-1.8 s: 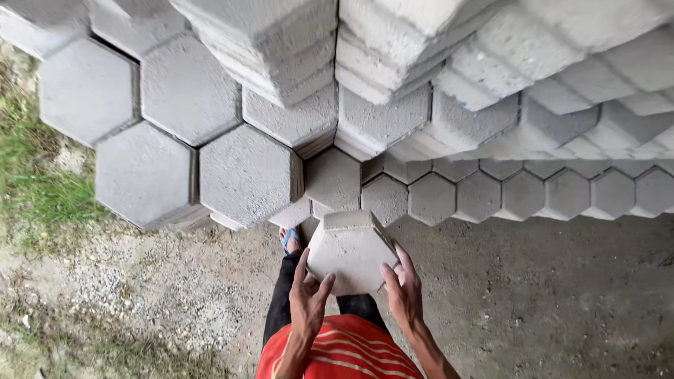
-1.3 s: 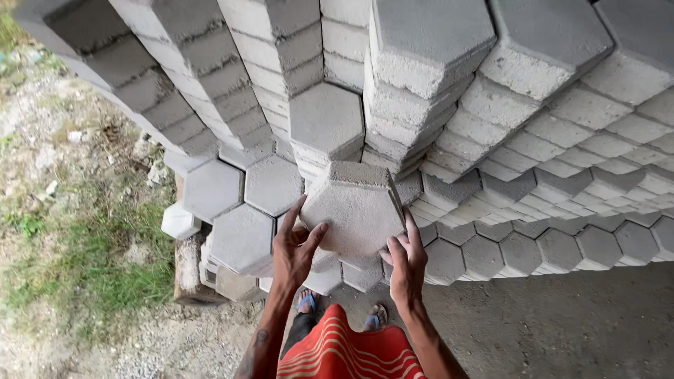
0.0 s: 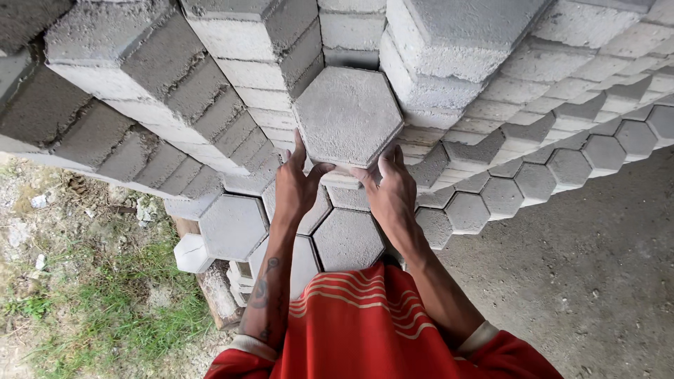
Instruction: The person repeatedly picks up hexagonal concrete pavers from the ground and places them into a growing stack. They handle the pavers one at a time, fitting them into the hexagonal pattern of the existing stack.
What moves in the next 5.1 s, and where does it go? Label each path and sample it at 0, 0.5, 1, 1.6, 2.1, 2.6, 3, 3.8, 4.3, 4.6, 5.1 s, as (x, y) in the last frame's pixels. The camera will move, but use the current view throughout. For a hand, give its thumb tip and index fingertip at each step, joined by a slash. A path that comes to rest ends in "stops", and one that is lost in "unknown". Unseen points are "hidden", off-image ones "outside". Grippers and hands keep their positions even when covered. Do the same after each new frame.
hexagonal concrete paver: (349, 116) (342, 94) (347, 94) (349, 105) (342, 103) (343, 102) (343, 103) (355, 117) stops
left hand: (333, 165)/(296, 131) (334, 153)/(293, 118) (335, 152)/(299, 115) (316, 119)/(280, 107) (341, 147)/(288, 107) (335, 154)/(291, 107) (335, 152)/(294, 115) (349, 213)/(339, 195) (410, 277)/(400, 268) (431, 266)/(419, 262) (405, 285)/(404, 285)
right hand: (351, 164)/(386, 146) (352, 149)/(386, 126) (354, 151)/(385, 133) (370, 158)/(384, 135) (363, 165)/(379, 140) (359, 168)/(374, 154) (366, 148)/(372, 115) (387, 214)/(382, 196) (451, 273)/(447, 265) (469, 262)/(463, 257) (411, 224)/(415, 220)

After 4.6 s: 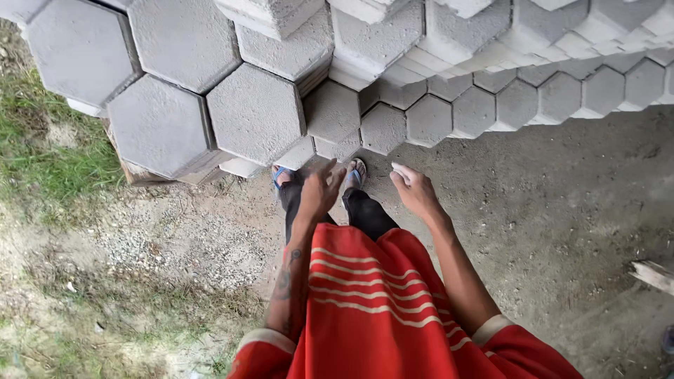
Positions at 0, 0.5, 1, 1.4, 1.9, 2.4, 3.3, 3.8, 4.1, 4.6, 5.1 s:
hexagonal concrete paver: (332, 111) (332, 111) (333, 122) (332, 124) (337, 136) (338, 133) (353, 164) outside outside outside outside
left hand: (346, 167)/(337, 160) (327, 180)/(328, 180) (312, 159)/(317, 161) (319, 141)/(315, 154) (338, 156)/(339, 165) (322, 149)/(311, 138) (319, 194)/(298, 164) outside outside outside outside
right hand: (393, 173)/(391, 165) (354, 113)/(362, 110) (347, 135)/(351, 140) (350, 129)/(362, 129) (360, 122)/(363, 118) (355, 117)/(358, 112) (413, 172)/(409, 139) outside outside outside outside

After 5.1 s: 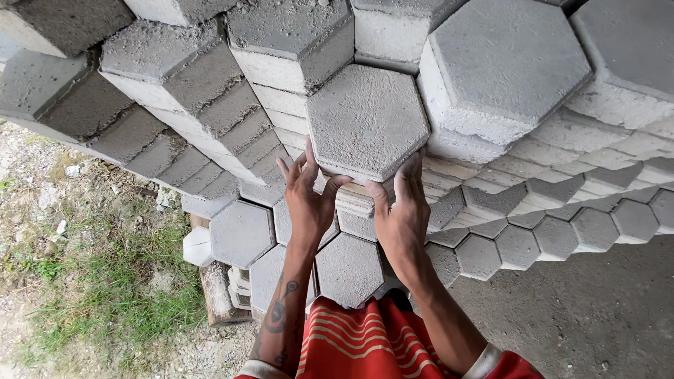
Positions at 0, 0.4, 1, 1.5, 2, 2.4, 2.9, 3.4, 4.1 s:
hexagonal concrete paver: (368, 122) (367, 120) (368, 120) (370, 118) (371, 119) (373, 120) (370, 124) (366, 122) (348, 128)
left hand: (349, 179)/(308, 140) (347, 179)/(306, 138) (333, 170)/(310, 132) (331, 171)/(306, 135) (324, 170)/(307, 136) (328, 174)/(305, 135) (332, 170)/(307, 129) (335, 172)/(306, 124) (467, 114)/(437, 78)
right hand: (370, 183)/(410, 155) (369, 182)/(410, 153) (369, 182)/(407, 153) (371, 184)/(409, 154) (370, 184)/(409, 154) (370, 183)/(407, 153) (370, 183)/(409, 152) (387, 187)/(413, 150) (500, 136)/(548, 114)

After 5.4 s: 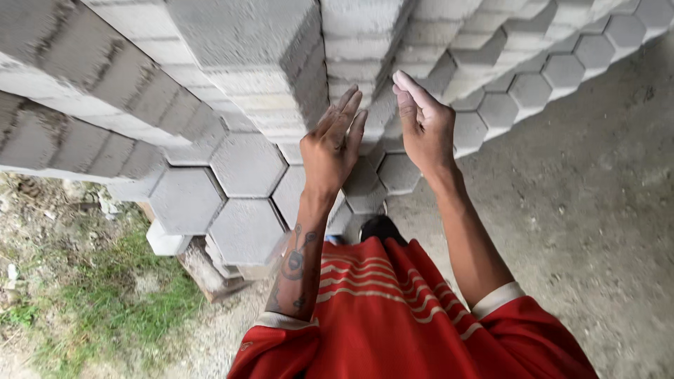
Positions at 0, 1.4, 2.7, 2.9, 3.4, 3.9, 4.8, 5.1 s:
hexagonal concrete paver: (362, 177) (357, 180) (366, 196) (374, 195) (410, 189) (319, 112) (260, 29) (247, 21)
left hand: (363, 115)/(360, 95) (353, 237)/(356, 241) (359, 205)/(348, 209) (369, 210)/(357, 209) (403, 214)/(377, 204) (279, 166)/(248, 138) (275, 119)/(173, 64) (274, 100)/(178, 57)
right hand: (401, 95)/(399, 73) (370, 168)/(372, 168) (371, 182)/(378, 176) (385, 182)/(389, 177) (452, 183)/(441, 161) (413, 143)/(400, 79) (328, 96)/(350, 37) (303, 80)/(271, 50)

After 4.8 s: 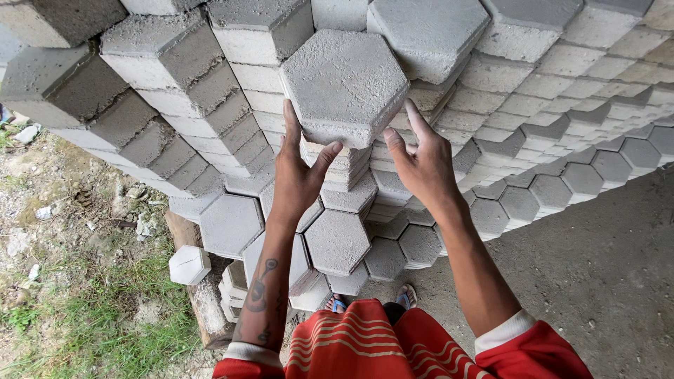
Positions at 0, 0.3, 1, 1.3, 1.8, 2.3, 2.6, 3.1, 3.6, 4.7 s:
hexagonal concrete paver: (343, 86) (337, 77) (324, 33) (321, 34) (323, 36) (324, 28) (323, 13) (341, 88) hidden hidden
left hand: (344, 142)/(285, 95) (342, 133)/(286, 94) (322, 105)/(272, 61) (321, 101)/(271, 60) (322, 99)/(274, 65) (300, 105)/(299, 99) (328, 58)/(325, 66) (323, 91)/(321, 84) (328, 275)/(329, 263) (281, 303)/(288, 293)
right hand: (386, 132)/(406, 98) (377, 110)/(360, 90) (338, 48)/(327, 61) (339, 47)/(328, 61) (341, 56)/(331, 51) (351, 54)/(338, 57) (359, 45)/(343, 51) unknown

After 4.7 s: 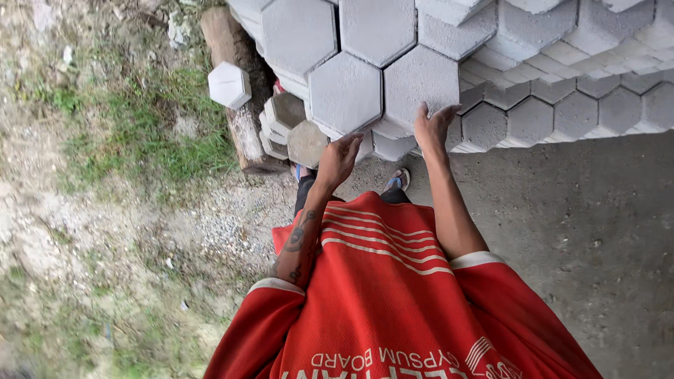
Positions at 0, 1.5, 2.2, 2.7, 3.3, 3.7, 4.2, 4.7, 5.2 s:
hexagonal concrete paver: (420, 87) (426, 75) (433, 104) (436, 106) (389, 22) (353, 1) outside outside outside
left hand: (356, 143)/(364, 136) (406, 68)/(409, 70) (424, 89)/(423, 73) (441, 81)/(429, 76) outside/(358, 0) outside (325, 11)/(325, 25) outside outside
right hand: (422, 110)/(457, 111) (442, 79)/(464, 78) (443, 121)/(453, 132) (436, 131)/(438, 142) (407, 21)/(433, 45) outside/(398, 22) (377, 15)/(394, 38) outside outside

